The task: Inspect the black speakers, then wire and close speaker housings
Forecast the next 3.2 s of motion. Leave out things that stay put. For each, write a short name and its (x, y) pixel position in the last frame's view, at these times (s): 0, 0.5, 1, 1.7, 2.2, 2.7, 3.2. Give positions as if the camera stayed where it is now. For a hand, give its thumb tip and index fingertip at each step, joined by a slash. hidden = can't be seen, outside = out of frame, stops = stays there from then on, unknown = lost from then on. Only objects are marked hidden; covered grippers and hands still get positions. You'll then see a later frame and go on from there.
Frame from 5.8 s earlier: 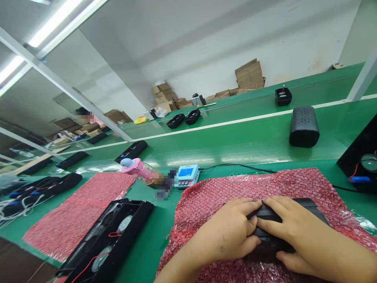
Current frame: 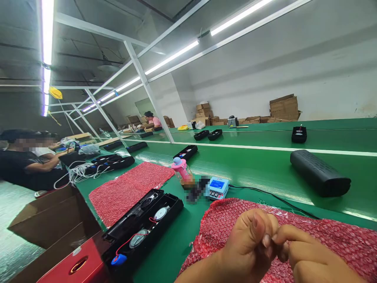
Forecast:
left hand: (256, 218)/(258, 247) (262, 217)/(263, 247) (258, 217)/(259, 244) (259, 214)/(260, 241) (253, 216)/(256, 239) (260, 217)/(260, 237) (256, 213)/(257, 234)

